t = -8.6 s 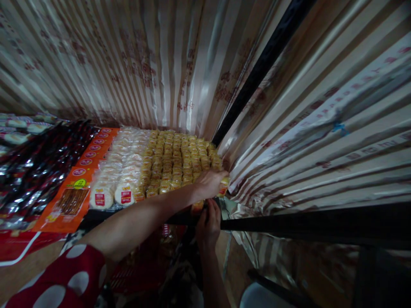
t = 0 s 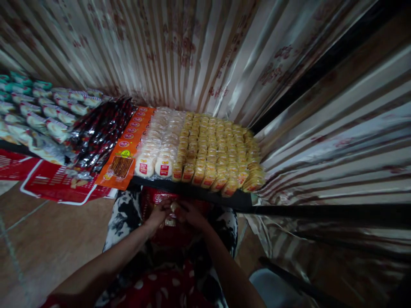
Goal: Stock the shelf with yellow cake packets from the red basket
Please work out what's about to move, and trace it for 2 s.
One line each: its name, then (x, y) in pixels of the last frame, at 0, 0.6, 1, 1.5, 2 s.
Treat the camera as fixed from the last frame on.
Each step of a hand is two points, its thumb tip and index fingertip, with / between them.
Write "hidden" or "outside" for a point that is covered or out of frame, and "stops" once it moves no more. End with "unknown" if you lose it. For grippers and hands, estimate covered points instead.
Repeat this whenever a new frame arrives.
yellow cake packet: (173, 208) (189, 206) (213, 208) (253, 180) (243, 181)
left hand: (174, 211)/(173, 203) (190, 215)/(187, 206) (216, 216)/(219, 201) (255, 190)/(260, 180) (249, 187)/(253, 184)
right hand: (177, 208)/(173, 203) (199, 213)/(200, 204) (225, 212)/(223, 200) (255, 210)/(263, 196) (239, 205)/(250, 192)

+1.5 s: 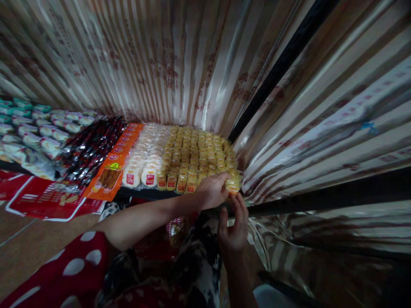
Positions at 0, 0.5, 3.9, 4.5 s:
yellow cake packet: (232, 184) (225, 186) stops
right hand: (225, 209)/(232, 195) (218, 208)/(225, 195) (166, 216)/(162, 214) (182, 230)/(178, 221)

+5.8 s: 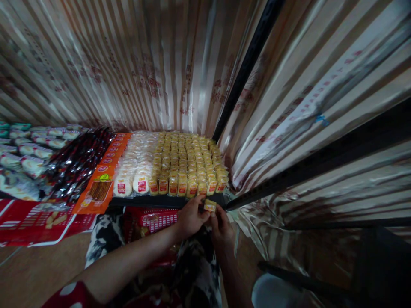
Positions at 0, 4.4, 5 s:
yellow cake packet: (210, 206) (222, 189) (222, 189)
right hand: (214, 214)/(215, 206) (167, 232)/(165, 231) (186, 217)/(182, 219)

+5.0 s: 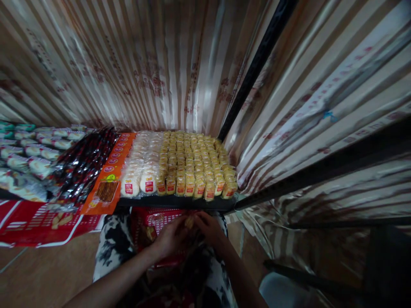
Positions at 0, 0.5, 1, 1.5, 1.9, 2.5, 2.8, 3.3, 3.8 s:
yellow cake packet: (189, 222) (197, 216) (209, 216) (211, 212) (215, 203) (220, 190) stops
left hand: (188, 230)/(191, 219) (195, 214)/(197, 213) (210, 216)/(203, 201) (211, 212)/(202, 211) unknown
right hand: (195, 217)/(191, 220) (206, 224)/(200, 217) (214, 226)/(208, 223) (225, 220)/(219, 217) (220, 218)/(216, 216) (224, 213)/(223, 204) (222, 208)/(221, 197) (218, 210)/(222, 197) (217, 209)/(219, 196)

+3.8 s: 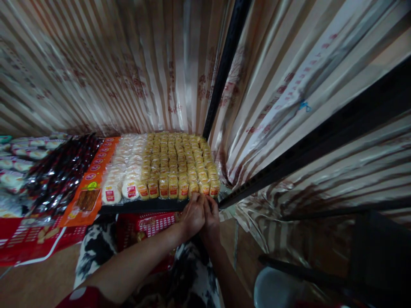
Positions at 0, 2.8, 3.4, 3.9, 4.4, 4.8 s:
yellow cake packet: hidden hidden (162, 221) (170, 209) (181, 198) (182, 194)
left hand: (202, 207)/(207, 201) (157, 231)/(159, 222) (161, 234)/(164, 226) (167, 217)/(169, 208) (178, 203)/(179, 195) (179, 200)/(179, 193)
right hand: (200, 209)/(201, 195) (162, 222)/(159, 217) (163, 228)/(165, 217) (173, 216)/(174, 205) (186, 211)/(185, 202) (187, 211)/(184, 200)

